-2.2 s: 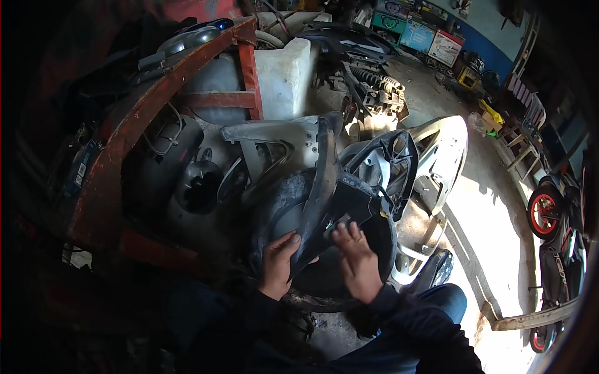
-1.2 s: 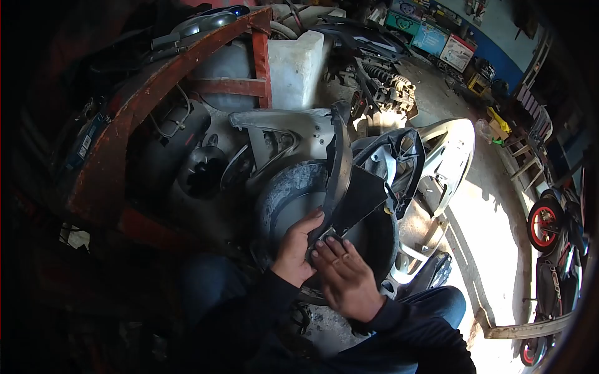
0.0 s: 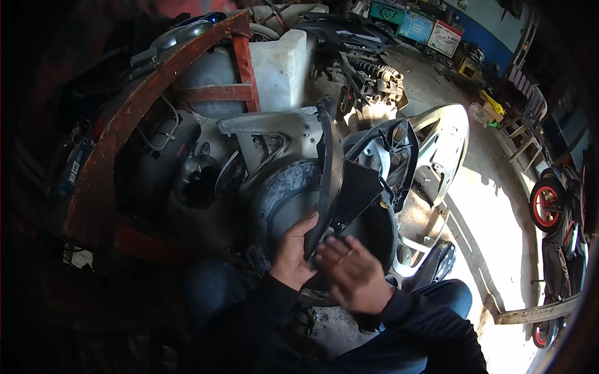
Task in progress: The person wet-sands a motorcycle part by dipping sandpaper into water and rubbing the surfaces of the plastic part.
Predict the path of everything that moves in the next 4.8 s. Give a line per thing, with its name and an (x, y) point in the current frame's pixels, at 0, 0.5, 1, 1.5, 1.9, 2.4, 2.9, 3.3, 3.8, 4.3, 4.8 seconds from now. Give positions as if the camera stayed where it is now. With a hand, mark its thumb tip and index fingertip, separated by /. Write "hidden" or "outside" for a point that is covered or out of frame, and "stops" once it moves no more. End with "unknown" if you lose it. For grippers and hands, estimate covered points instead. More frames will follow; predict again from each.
black plastic motorcycle fairing panel: (341, 185) (345, 187) (344, 187) (341, 187) (343, 183) (337, 182) (335, 182) (332, 182) (335, 186) (335, 189) (314, 198)
small folded piece of sandpaper: (328, 242) (328, 238) (341, 216) (325, 232) (330, 223) (332, 201) (345, 204) (346, 206) (374, 185) (378, 183) (362, 176)
left hand: (313, 219)/(326, 210) (308, 224)/(324, 210) (313, 225)/(318, 211) (306, 225)/(313, 211) (307, 226)/(312, 212) (297, 226)/(304, 210) (299, 223)/(304, 207) (303, 223)/(307, 206) (302, 226)/(306, 210) (309, 236)/(309, 213) (296, 202)/(298, 203)
right hand: (334, 282)/(321, 258) (334, 273)/(324, 251) (342, 255)/(334, 232) (328, 272)/(319, 247) (333, 258)/(323, 237) (343, 225)/(331, 206) (340, 237)/(338, 213) (342, 241)/(342, 216) (366, 206)/(366, 190) (373, 184)/(375, 179) (359, 196)/(357, 184)

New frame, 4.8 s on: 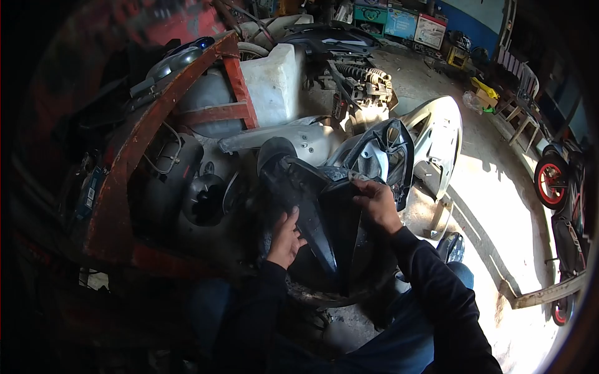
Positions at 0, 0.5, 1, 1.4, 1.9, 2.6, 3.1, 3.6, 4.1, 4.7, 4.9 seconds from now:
black plastic motorcycle fairing panel: (314, 204) (304, 206) (317, 205) (316, 211) (309, 214) (312, 204) (305, 200) (306, 203) (301, 202) stops
small folded piece of sandpaper: (358, 179) (329, 205) (331, 210) (334, 210) (341, 201) (364, 178) (333, 194) (315, 210) (339, 206) (353, 252) (349, 236)
left hand: (297, 209)/(300, 210) (322, 232)/(319, 221) (267, 214)/(289, 209) (234, 224)/(266, 228) (237, 256)/(257, 251) (221, 263)/(258, 237) (261, 233)/(281, 227) (273, 251)/(283, 242) stops
right hand: (357, 198)/(354, 186) (333, 230)/(326, 214) (345, 235)/(329, 211) (352, 230)/(331, 213) (355, 221)/(343, 203) (378, 199)/(364, 179) (340, 220)/(329, 193) (316, 231)/(310, 219) (342, 222)/(337, 206) (350, 253)/(350, 248) (350, 243)/(348, 231)

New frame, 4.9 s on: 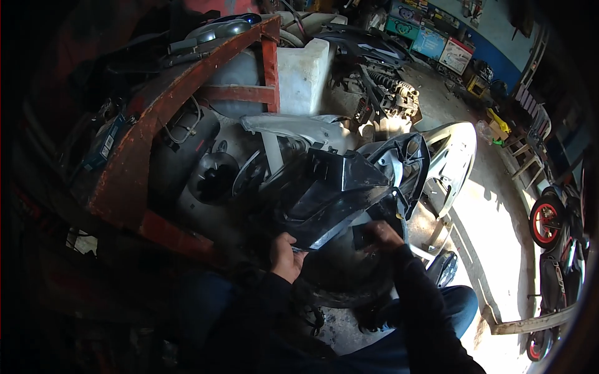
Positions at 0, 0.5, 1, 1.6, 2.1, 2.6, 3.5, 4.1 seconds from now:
small folded piece of sandpaper: (362, 236) (344, 209) (336, 212) (348, 201) (348, 201) (350, 202) (349, 204) (330, 224)
left hand: (292, 238)/(298, 231) (304, 240)/(311, 230) (306, 243)/(313, 232) (307, 247)/(313, 236) stops
right hand: (363, 243)/(361, 231) (343, 224)/(340, 211) (336, 229)/(330, 217) (346, 214)/(345, 200) (344, 215)/(343, 201) (344, 213)/(344, 200) (342, 226)/(339, 210) (331, 243)/(327, 228)

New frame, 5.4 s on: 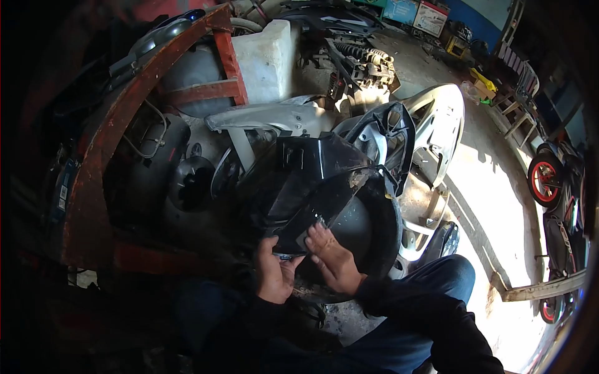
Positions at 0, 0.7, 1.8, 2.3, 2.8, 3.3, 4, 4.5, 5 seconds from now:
small folded piece of sandpaper: (309, 237) (332, 206) (311, 204) (325, 199) (334, 198) (329, 206) (306, 225) (298, 223) (323, 196)
left hand: (274, 237)/(285, 232) (281, 237)/(288, 230) (283, 247)/(288, 240) (280, 243)/(287, 236) (281, 244)/(289, 238) (278, 242)/(288, 236) (283, 249)/(290, 240) stops
right hand: (318, 255)/(308, 239) (329, 232)/(326, 214) (313, 222)/(308, 209) (327, 213)/(321, 203) (338, 214)/(335, 199) (333, 226)/(326, 211) (318, 238)/(306, 226) (305, 244)/(296, 235) (324, 209)/(321, 198)

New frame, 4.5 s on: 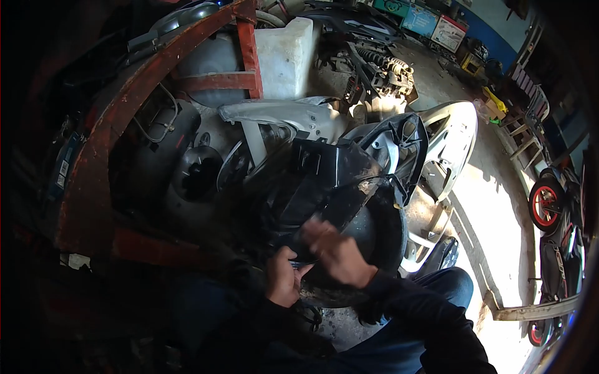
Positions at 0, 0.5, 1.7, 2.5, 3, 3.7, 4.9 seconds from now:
small folded piece of sandpaper: (312, 225) (338, 200) (320, 228) (332, 210) (314, 226) hidden hidden
left hand: (292, 251)/(299, 245) (295, 249)/(303, 241) (295, 253)/(304, 244) (295, 255)/(302, 246) (293, 254)/(301, 245) (291, 250)/(298, 242) (287, 245)/(286, 236)
right hand: (317, 247)/(309, 237) (338, 214)/(337, 202) (325, 245)/(318, 231) (332, 230)/(327, 213) (321, 241)/(314, 227) (340, 246)/(326, 206) (347, 251)/(344, 245)

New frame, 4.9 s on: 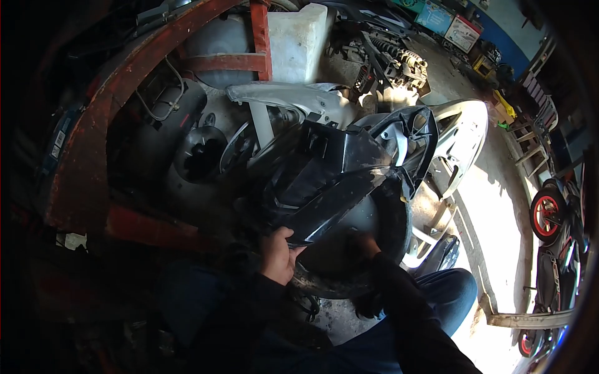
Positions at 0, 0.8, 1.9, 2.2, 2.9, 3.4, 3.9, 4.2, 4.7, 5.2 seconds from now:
small folded piece of sandpaper: hidden (336, 209) (349, 182) (348, 177) (328, 203) (315, 217) (315, 215) (316, 213) (327, 205) (351, 185)
left hand: (290, 230)/(289, 221) (299, 229)/(298, 220) (300, 233)/(305, 222) (298, 234)/(302, 224) (300, 235)/(305, 229) (300, 235)/(305, 225) stops
right hand: (348, 242)/(346, 235) (347, 222)/(333, 200) (351, 195)/(347, 182) (351, 191)/(350, 175) (330, 223)/(322, 207) (326, 227)/(313, 216) (317, 237)/(312, 224) (320, 234)/(314, 225) (329, 228)/(321, 216) (348, 201)/(346, 189)

